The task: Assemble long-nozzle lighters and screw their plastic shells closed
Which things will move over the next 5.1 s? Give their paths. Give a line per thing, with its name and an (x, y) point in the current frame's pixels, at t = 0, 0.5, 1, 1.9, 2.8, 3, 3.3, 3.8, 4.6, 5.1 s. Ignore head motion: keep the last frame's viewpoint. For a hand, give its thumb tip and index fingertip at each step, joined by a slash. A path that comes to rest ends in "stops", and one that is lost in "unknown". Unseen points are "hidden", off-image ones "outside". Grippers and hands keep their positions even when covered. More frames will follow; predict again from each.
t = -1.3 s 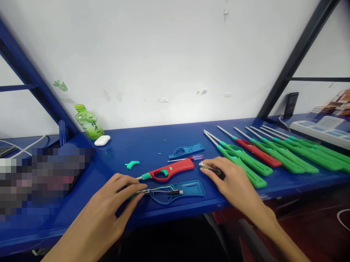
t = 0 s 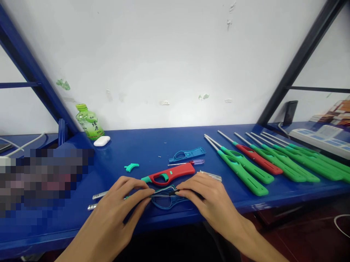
green plastic trigger: (131, 167) (131, 167) (138, 170) (163, 197) (170, 198) (172, 199) (170, 194) (169, 189) (167, 193) (167, 193)
left hand: (149, 197)/(157, 192) (130, 174)/(131, 162) (139, 170)/(140, 171) (154, 197)/(156, 200) (158, 193)/(165, 199) (159, 194)/(167, 201) (158, 192)/(163, 195) (151, 191)/(158, 184) (152, 189)/(156, 192) (147, 191)/(155, 192)
right hand: (178, 191)/(175, 193) (180, 193)/(176, 193) (180, 192)/(177, 193) (180, 195)/(177, 194) (182, 195)/(179, 199) (182, 194)/(179, 199) (178, 203)/(171, 192) (173, 193)/(167, 188) (171, 195)/(167, 192) (171, 197)/(168, 193)

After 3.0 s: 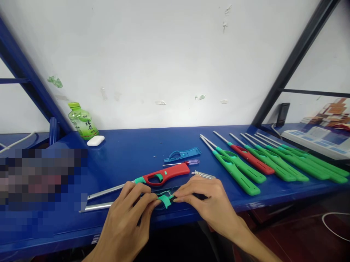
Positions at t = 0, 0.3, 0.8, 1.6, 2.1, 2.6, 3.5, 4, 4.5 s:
green plastic trigger: (165, 200) (163, 195) (162, 190) (160, 193) (161, 194) (159, 195) (158, 201) stops
blue long-nozzle lighter body: (163, 196) (161, 200) (157, 198) (155, 198) (154, 198) (153, 200) (151, 204) stops
left hand: (153, 195)/(160, 202) (152, 193)/(156, 196) (144, 192)/(151, 185) (146, 190)/(150, 193) (140, 192)/(148, 193) (137, 195)/(147, 193) (132, 196)/(147, 199) (125, 199)/(145, 200) (119, 200)/(146, 199)
right hand: (175, 194)/(172, 200) (171, 203)/(164, 193) (166, 193)/(160, 188) (164, 196)/(160, 192) (164, 198)/(162, 194) (164, 201)/(159, 195) (167, 210)/(158, 201) stops

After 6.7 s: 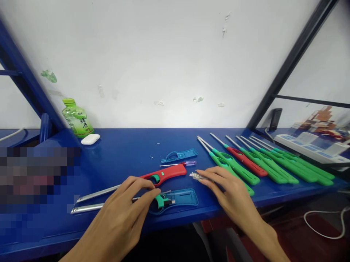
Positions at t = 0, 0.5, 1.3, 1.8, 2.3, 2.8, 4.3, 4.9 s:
clear gas tank: (199, 177) (180, 190) (181, 191) (181, 190) (181, 189) (181, 191) (180, 191) (178, 195)
left hand: (147, 195)/(163, 193) (164, 187)/(168, 196) (167, 186)/(170, 198) (166, 187)/(172, 195) (165, 189)/(172, 196) (165, 190)/(170, 196) (166, 189)/(171, 196) (162, 207)/(165, 191)
right hand: (202, 178)/(195, 173) (185, 192)/(174, 189) (187, 194)/(176, 188) (187, 193)/(176, 187) (190, 193)/(175, 188) (193, 193)/(176, 190) (190, 194)/(176, 188) (183, 198)/(175, 191)

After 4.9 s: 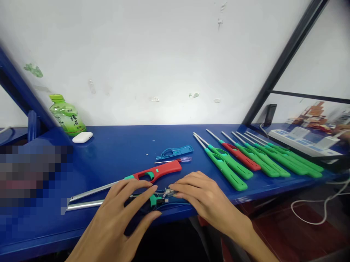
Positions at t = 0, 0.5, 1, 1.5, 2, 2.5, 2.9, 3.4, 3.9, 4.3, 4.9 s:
clear gas tank: (172, 192) (168, 194) (171, 194) (178, 186) (178, 186) (178, 186) hidden hidden hidden hidden hidden
blue long-nozzle lighter body: (156, 199) (154, 202) (156, 200) (158, 193) (153, 195) (149, 196) (150, 196) (151, 194) (153, 197) (152, 200) (153, 202)
blue plastic shell cover: (175, 153) (175, 153) (175, 153) (174, 153) (185, 135) (172, 186) (169, 192) (168, 191) (169, 194) (168, 197) (168, 200)
left hand: (155, 205)/(159, 188) (152, 207)/(159, 196) (150, 204)/(163, 196) (160, 198)/(167, 188) (138, 192)/(146, 181) (129, 196)/(138, 183) (132, 195)/(142, 188) (131, 192)/(138, 188) (130, 196)/(141, 194) (125, 198)/(133, 195) (119, 204)/(143, 193)
right hand: (177, 195)/(169, 188) (177, 200)/(165, 195) (179, 200)/(173, 198) (194, 152)/(182, 149) (200, 143)/(190, 137) (182, 188)/(177, 179) (175, 196)/(171, 183) (171, 198)/(167, 180) (179, 199)/(166, 182) (177, 202)/(169, 187) (176, 208)/(171, 200)

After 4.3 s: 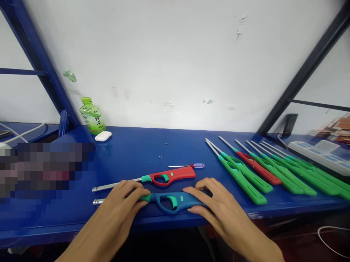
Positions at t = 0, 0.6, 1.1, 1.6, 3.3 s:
green plastic trigger: (173, 201) (177, 204) (181, 207) (179, 197) hidden
blue long-nozzle lighter body: (167, 202) (170, 204) (174, 205) (168, 200) (158, 150)
blue plastic shell cover: (183, 200) (184, 204) (190, 202) (181, 196) (164, 151)
small purple-handled screwdriver: (194, 166) (194, 166) (194, 166) (194, 166) (189, 113)
tiny silver screw: (160, 156) (160, 156) (160, 156) (160, 156) (161, 148)
left hand: (145, 196)/(150, 195) (139, 201)/(161, 193) (135, 215)/(165, 202) (147, 204)/(160, 194) (151, 146)/(159, 143)
right hand: (192, 207)/(183, 190) (193, 212)/(186, 204) (197, 213)/(191, 212) (188, 203)/(178, 186) (187, 114)/(187, 118)

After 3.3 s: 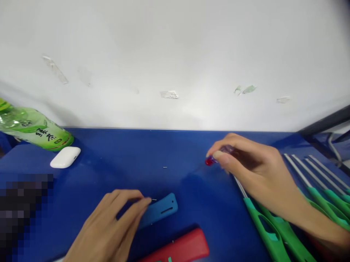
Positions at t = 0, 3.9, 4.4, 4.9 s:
blue long-nozzle lighter body: (148, 215) (115, 231) (110, 238) (112, 238)
blue plastic shell cover: (159, 210) (174, 199) (172, 204) (171, 209)
small purple-handled screwdriver: (215, 156) hidden (177, 198) (166, 200)
left hand: (136, 203)/(151, 193) (172, 202)/(182, 184) (174, 205)/(180, 195) (168, 202)/(178, 200)

